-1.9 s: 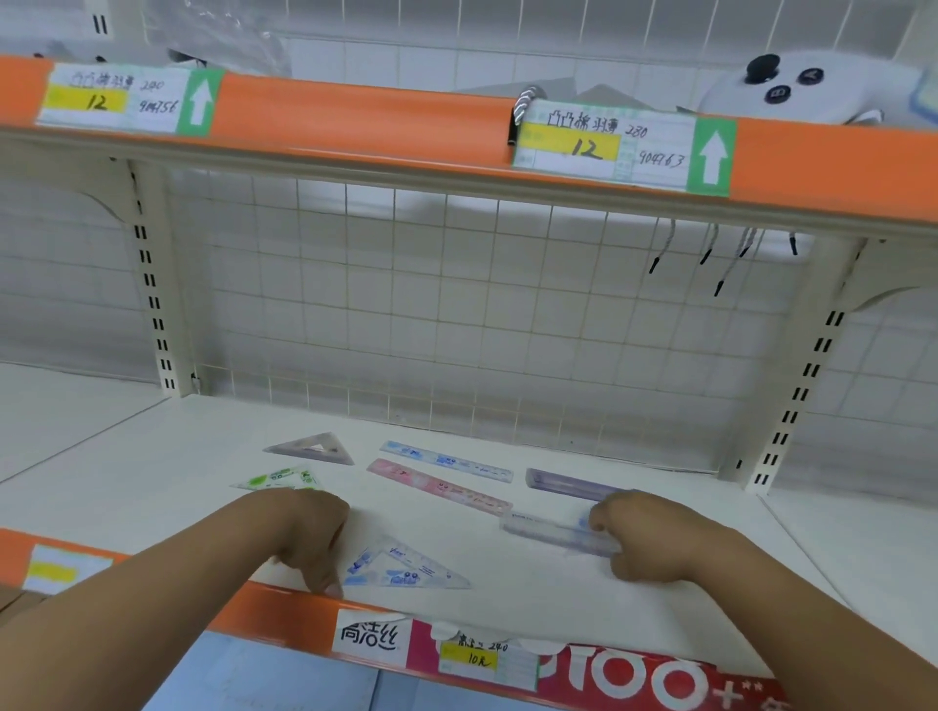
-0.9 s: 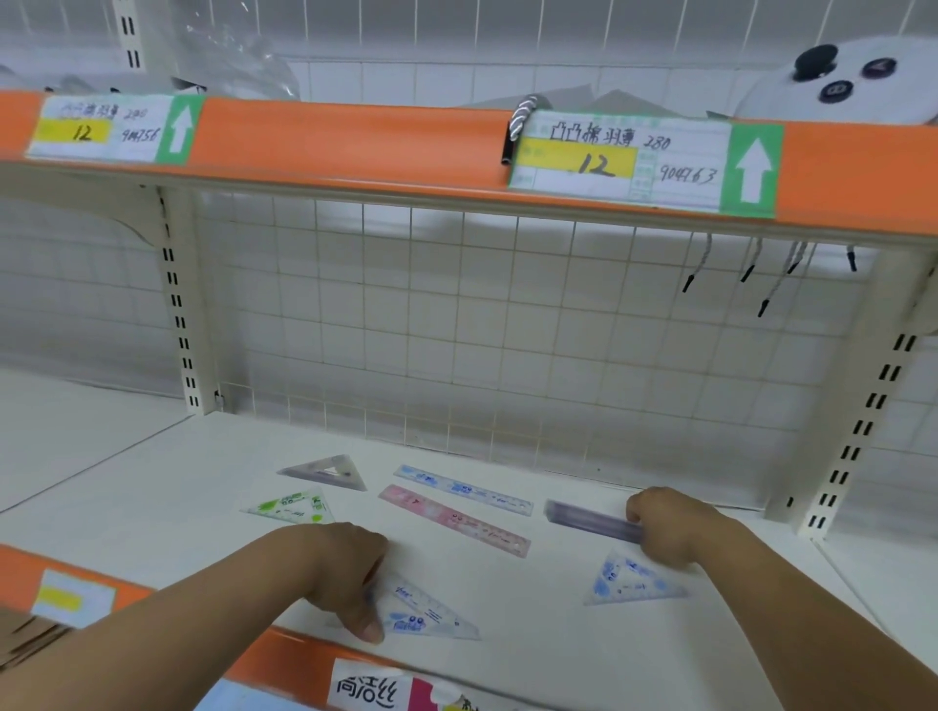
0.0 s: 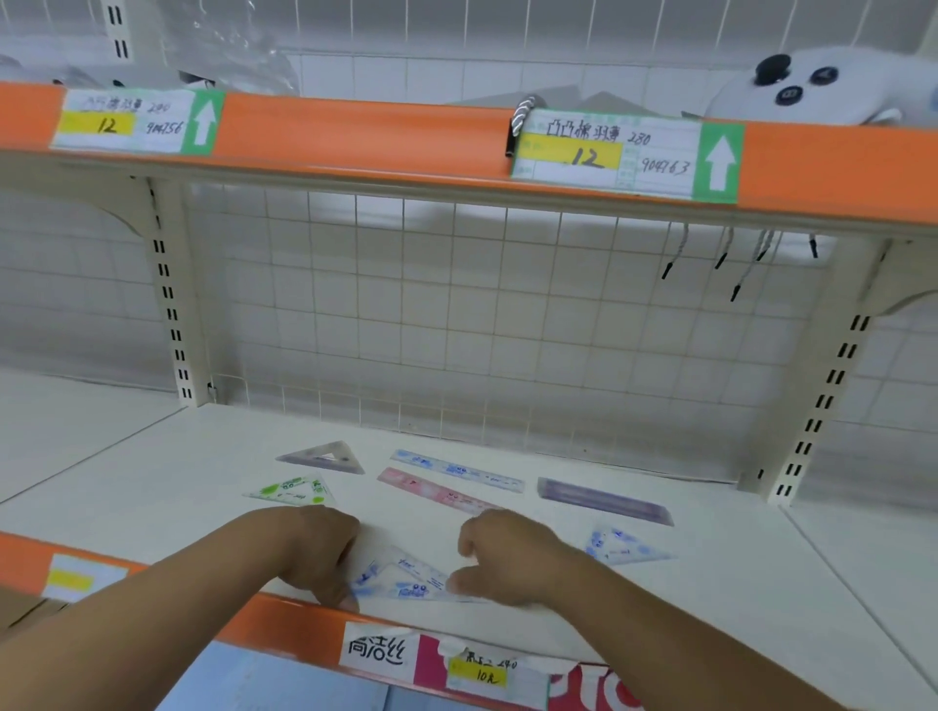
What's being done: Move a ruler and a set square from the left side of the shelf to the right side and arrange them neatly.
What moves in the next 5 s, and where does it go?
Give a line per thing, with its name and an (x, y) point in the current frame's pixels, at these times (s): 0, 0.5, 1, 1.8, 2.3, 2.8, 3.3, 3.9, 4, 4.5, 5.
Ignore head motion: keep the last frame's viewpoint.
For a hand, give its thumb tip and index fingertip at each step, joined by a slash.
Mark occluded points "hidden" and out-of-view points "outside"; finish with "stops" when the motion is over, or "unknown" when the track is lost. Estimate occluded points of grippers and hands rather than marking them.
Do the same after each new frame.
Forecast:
clear blue-patterned set square: (399, 578) (392, 576) (430, 535) (430, 536) (430, 536) (430, 536) hidden hidden hidden hidden hidden
left hand: (356, 605)/(346, 559) (362, 598)/(346, 554) (362, 596)/(339, 560) (367, 564)/(333, 541) (314, 527)/(298, 516) (11, 524)/outside outside outside outside outside outside
right hand: (448, 579)/(470, 556) (434, 592)/(466, 579) (460, 544)/(475, 532) (507, 496)/(514, 500) (441, 526)/(459, 529) (120, 520)/(160, 508) outside outside outside outside outside

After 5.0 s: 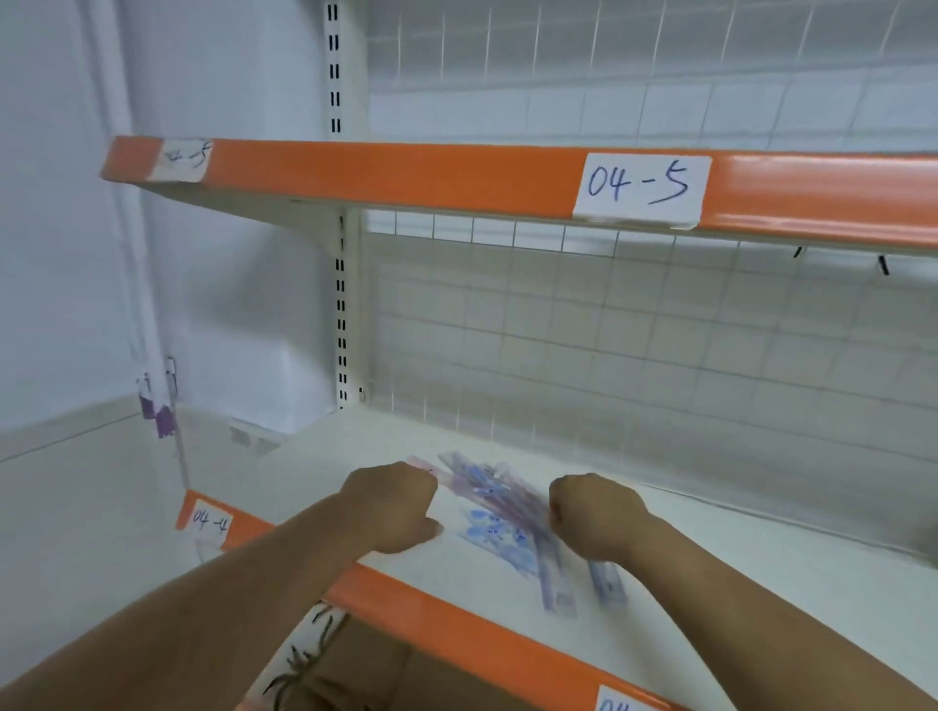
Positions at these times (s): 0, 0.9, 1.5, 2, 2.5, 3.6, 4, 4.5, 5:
blue-patterned ruler: (602, 569) (602, 569) (602, 569) (606, 549) (611, 550) (619, 552) (614, 553) (608, 553) (620, 564)
clear blue-patterned set square: hidden hidden (476, 492) (461, 507) (462, 516) (454, 519) (451, 519) (445, 519) (480, 522)
left hand: (447, 513)/(427, 497) (514, 493)/(511, 468) (478, 510)/(460, 477) (445, 519)/(465, 483) (464, 532)/(442, 484) (450, 537)/(446, 498) (439, 542)/(439, 493) (438, 538)/(444, 490) (472, 543)/(484, 492)
right hand: (563, 504)/(559, 509) (581, 515)/(585, 515) (589, 518)/(602, 516) (609, 560)/(624, 544) (615, 556)/(628, 545) (616, 557)/(631, 542) (624, 562)/(637, 563) (617, 555)/(635, 545) (648, 584)/(662, 573)

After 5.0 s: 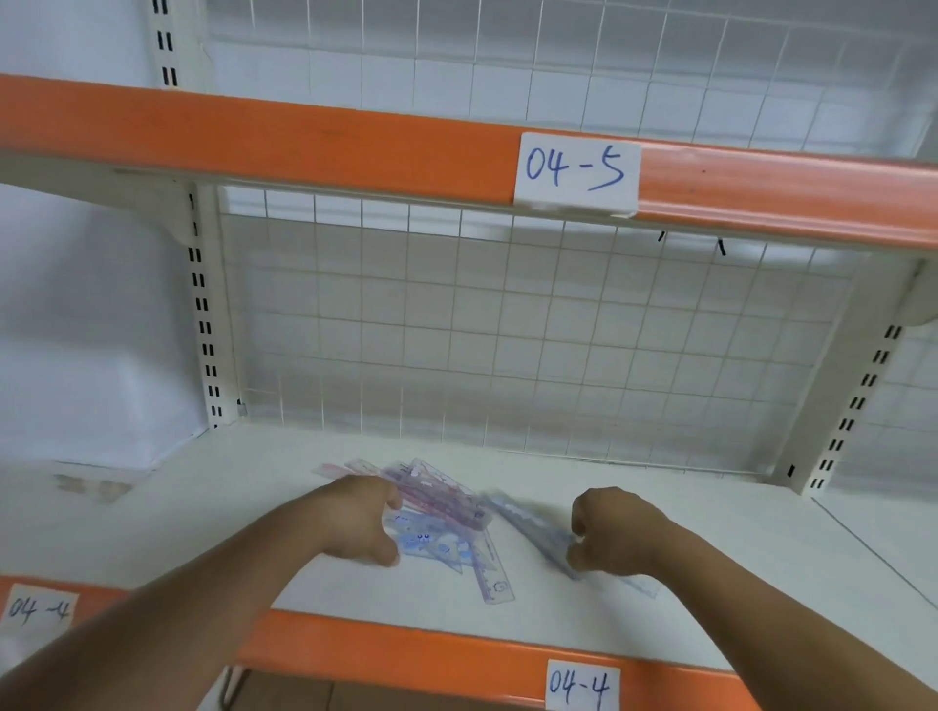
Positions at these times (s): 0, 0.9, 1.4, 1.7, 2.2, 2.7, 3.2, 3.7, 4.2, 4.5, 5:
blue-patterned ruler: (545, 538) (838, 627) outside outside outside outside outside outside outside outside outside
clear blue-patterned set square: (406, 528) (707, 619) outside outside outside outside outside outside outside stops
left hand: (401, 553)/(405, 495) (704, 647)/(679, 568) outside outside outside outside outside outside outside outside outside
right hand: (573, 551)/(581, 537) (905, 670)/(868, 621) outside outside outside outside outside outside outside outside outside

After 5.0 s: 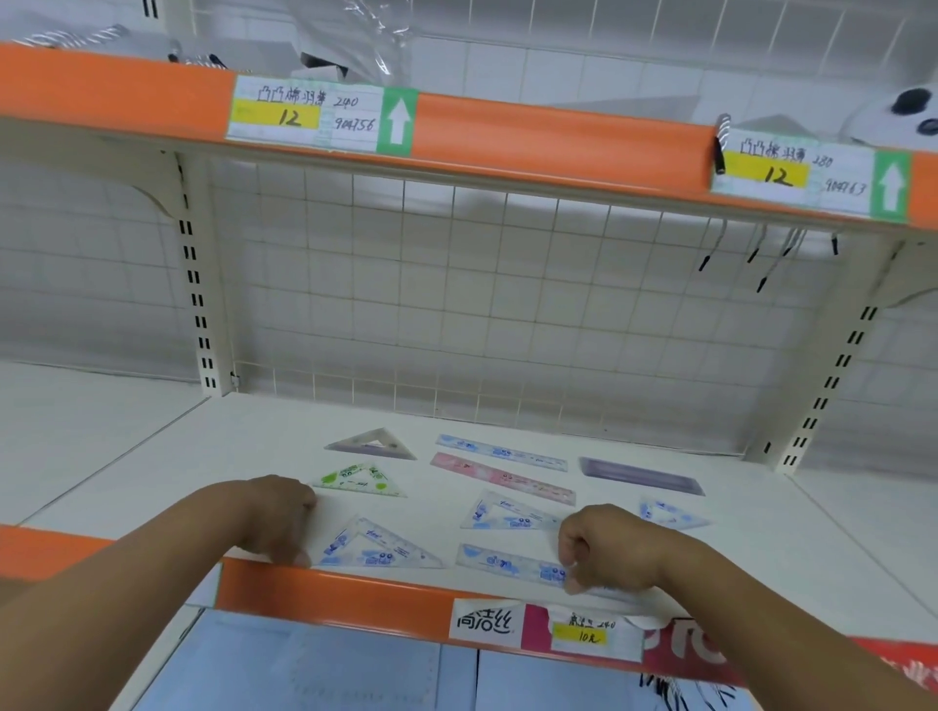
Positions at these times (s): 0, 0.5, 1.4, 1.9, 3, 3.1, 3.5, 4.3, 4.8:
blue-patterned ruler: (528, 569) (528, 563) (516, 533) (496, 484) (497, 449) (496, 449) (508, 452) stops
left hand: (317, 556)/(318, 496) (314, 557)/(316, 501) (315, 555)/(317, 512) (312, 551)/(318, 502) (367, 564)/(365, 508) (367, 564)/(365, 508) (368, 564)/(366, 507) (343, 558)/(309, 534) (338, 555)/(317, 531)
right hand: (561, 581)/(563, 564) (562, 569)/(547, 543) (556, 546)/(539, 520) (527, 496)/(522, 487) (522, 450)/(512, 451) (521, 450)/(511, 450) (466, 442)/(462, 437) (393, 564)/(425, 555) (401, 556)/(421, 542)

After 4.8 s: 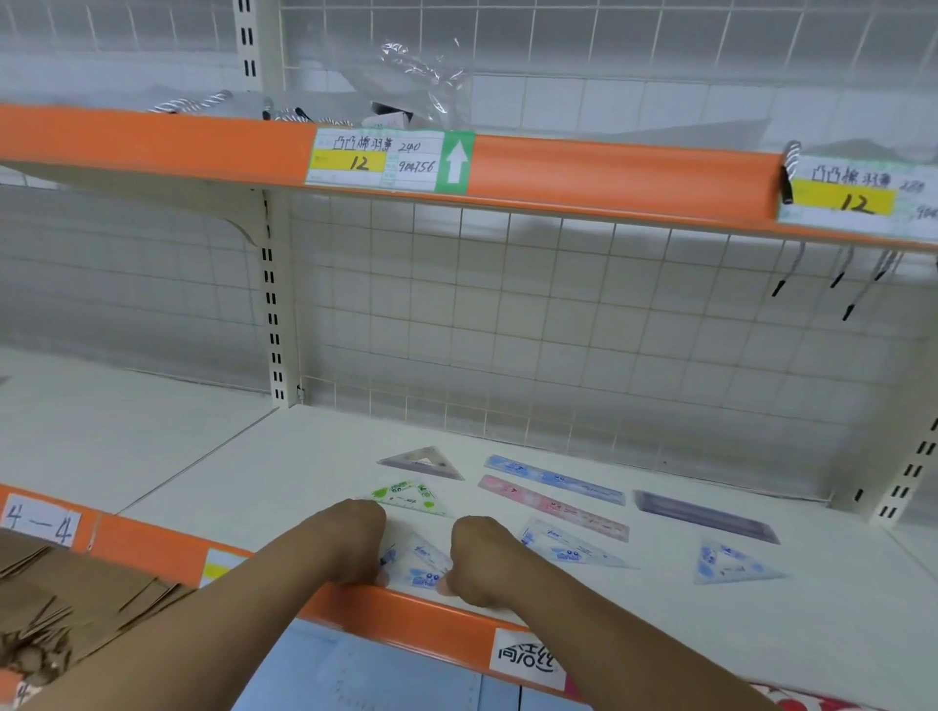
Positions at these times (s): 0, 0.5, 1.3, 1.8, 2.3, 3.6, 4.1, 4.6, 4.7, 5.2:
clear blue-patterned set square: (416, 564) (415, 562) (491, 546) (554, 542) (549, 541) hidden hidden hidden hidden hidden
left hand: (385, 570)/(367, 544) (386, 573)/(370, 555) (390, 575)/(377, 541) (397, 581)/(382, 545) (398, 579)/(384, 544) (374, 513)/(358, 510) (232, 507)/(213, 507) outside outside outside
right hand: (445, 578)/(465, 565) (448, 579)/(467, 572) (522, 570)/(548, 558) (597, 552)/(623, 550) (589, 546)/(596, 554) (494, 522)/(499, 509) (346, 490)/(355, 478) (82, 458)/(112, 440) (37, 449)/(71, 431) outside

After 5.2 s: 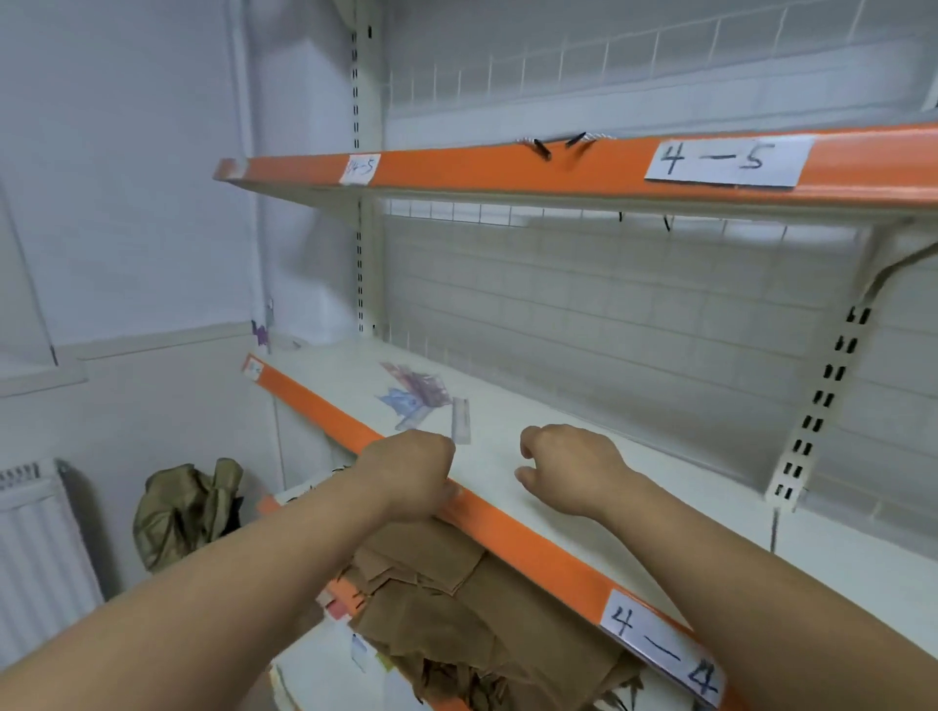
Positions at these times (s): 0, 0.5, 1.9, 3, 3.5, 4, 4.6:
clear purple-tinted ruler: (462, 421) (462, 421) (458, 420) (457, 422) (464, 423) (470, 431) (484, 440)
left hand: (462, 478)/(440, 469) (407, 409)/(394, 406) (406, 407)/(393, 402) (392, 401)/(392, 402) (389, 401)/(406, 389) (390, 406)/(394, 403) (397, 399)/(390, 396)
right hand: (520, 455)/(527, 442) (480, 412)/(488, 408) (458, 416)/(459, 413) (456, 426)/(459, 419) (460, 428)/(464, 417) (470, 419)/(459, 411) (468, 436)/(477, 423)

